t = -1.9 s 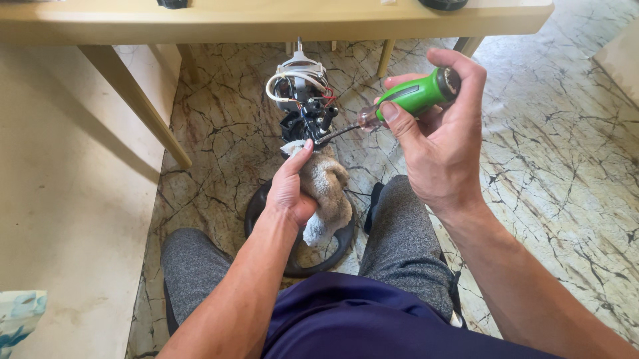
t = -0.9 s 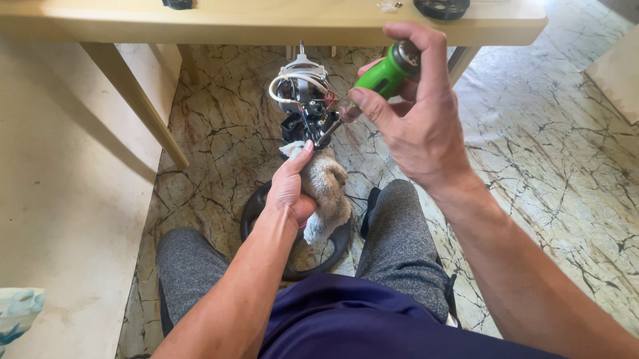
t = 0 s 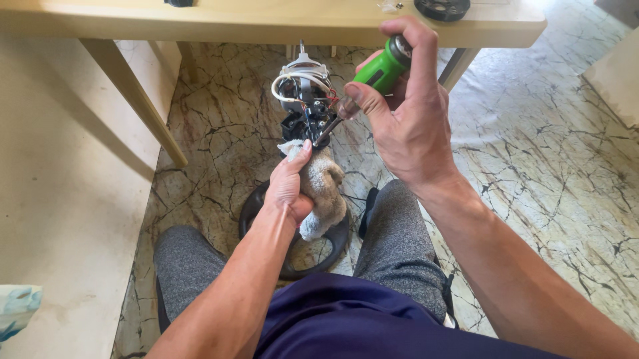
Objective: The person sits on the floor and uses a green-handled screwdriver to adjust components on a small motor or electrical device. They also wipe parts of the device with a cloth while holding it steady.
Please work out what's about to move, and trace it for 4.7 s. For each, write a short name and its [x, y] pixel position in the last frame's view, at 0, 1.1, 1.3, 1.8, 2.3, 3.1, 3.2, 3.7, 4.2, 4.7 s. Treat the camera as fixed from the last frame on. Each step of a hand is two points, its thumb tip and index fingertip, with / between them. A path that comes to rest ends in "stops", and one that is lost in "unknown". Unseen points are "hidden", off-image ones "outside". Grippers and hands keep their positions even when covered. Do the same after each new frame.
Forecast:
green-handled screwdriver: [365, 84] [364, 95] [349, 85] [336, 77] [328, 72] [316, 59] [313, 62] [313, 62] [332, 62] [360, 138]
dirty grey cloth: [321, 188] [291, 188] [296, 183] [295, 183] [297, 185] [296, 186] [296, 186] [294, 188] [289, 188] [285, 187]
fan motor on stand: [304, 85] [296, 82] [296, 80] [295, 79] [293, 80] [291, 82] [289, 80] [290, 82] [294, 82] [296, 83]
black fan gearbox: [319, 121] [277, 116] stops
left hand: [308, 142]/[316, 145] [278, 130]/[269, 126] [281, 130]/[273, 129] [283, 133]/[272, 129] [287, 135]/[273, 128] [288, 133]/[273, 130] [287, 133]/[272, 130] [287, 133]/[275, 133] [278, 129]/[279, 133] [276, 131]/[285, 135]
right hand: [345, 83]/[383, 36] [356, 80]/[397, 41] [347, 79]/[382, 33] [330, 74]/[361, 26] [313, 68]/[341, 18] [291, 64]/[309, 8] [301, 52]/[309, 11] [299, 66]/[311, 36] [327, 35]/[354, 10] [352, 99]/[360, 97]

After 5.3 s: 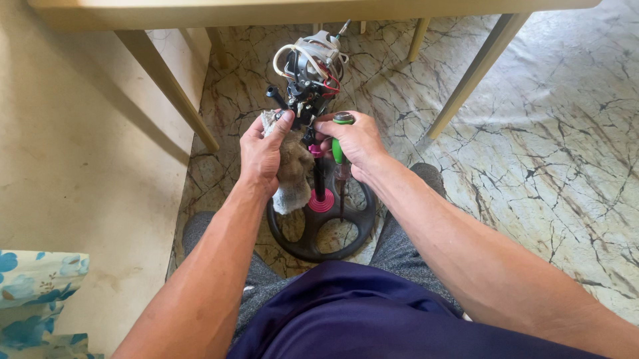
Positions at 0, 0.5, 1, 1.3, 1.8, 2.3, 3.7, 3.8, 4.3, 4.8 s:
green-handled screwdriver: [340, 160] [343, 149] [370, 159] [384, 142] [399, 125] [399, 123] [396, 153] stops
dirty grey cloth: [293, 170] [294, 178] [337, 184] [316, 154] [324, 140] [325, 142] [317, 151] stops
fan motor on stand: [316, 61] [317, 60] [327, 57] [330, 56] [331, 52] stops
black fan gearbox: [298, 103] [303, 102] [362, 91] [374, 86] [386, 73] [390, 72] [383, 86] stops
left hand: [289, 116]/[288, 114] [303, 123]/[296, 111] [350, 142]/[350, 109] [315, 110]/[298, 93] [343, 87]/[308, 55] [348, 84]/[309, 65] [347, 84]/[310, 67] [347, 84]/[310, 66] [345, 87]/[309, 67] [344, 86]/[311, 60]
right hand: [318, 125]/[322, 124] [330, 100]/[333, 109] [350, 108]/[370, 85] [381, 88]/[384, 85] [399, 63]/[401, 76] [402, 61]/[402, 76] [387, 102]/[395, 93] stops

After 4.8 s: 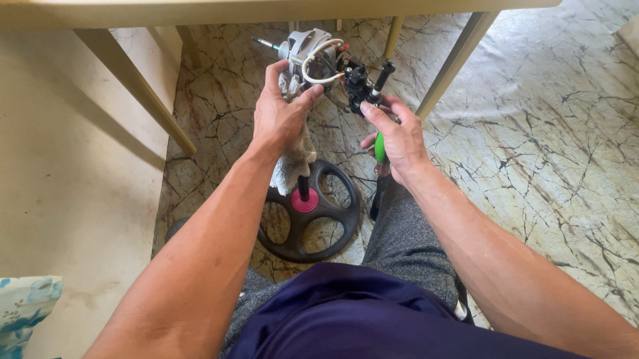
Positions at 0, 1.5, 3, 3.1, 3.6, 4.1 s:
green-handled screwdriver: [380, 157] [402, 95] [373, 143] [374, 143] [384, 132] [379, 136]
dirty grey cloth: [295, 158] [295, 152] [292, 146] [292, 146] [287, 145] [284, 146]
black fan gearbox: [361, 87] [342, 101] [335, 103] stops
left hand: [321, 90]/[286, 65] [321, 88]/[285, 60] [318, 86]/[285, 58] [317, 88]/[284, 57] [314, 93]/[286, 53] [314, 94]/[282, 46]
right hand: [367, 107]/[372, 96] [429, 91]/[430, 101] [385, 133]/[374, 143] [387, 134]/[368, 139] [396, 122]/[368, 135] [388, 122]/[369, 136]

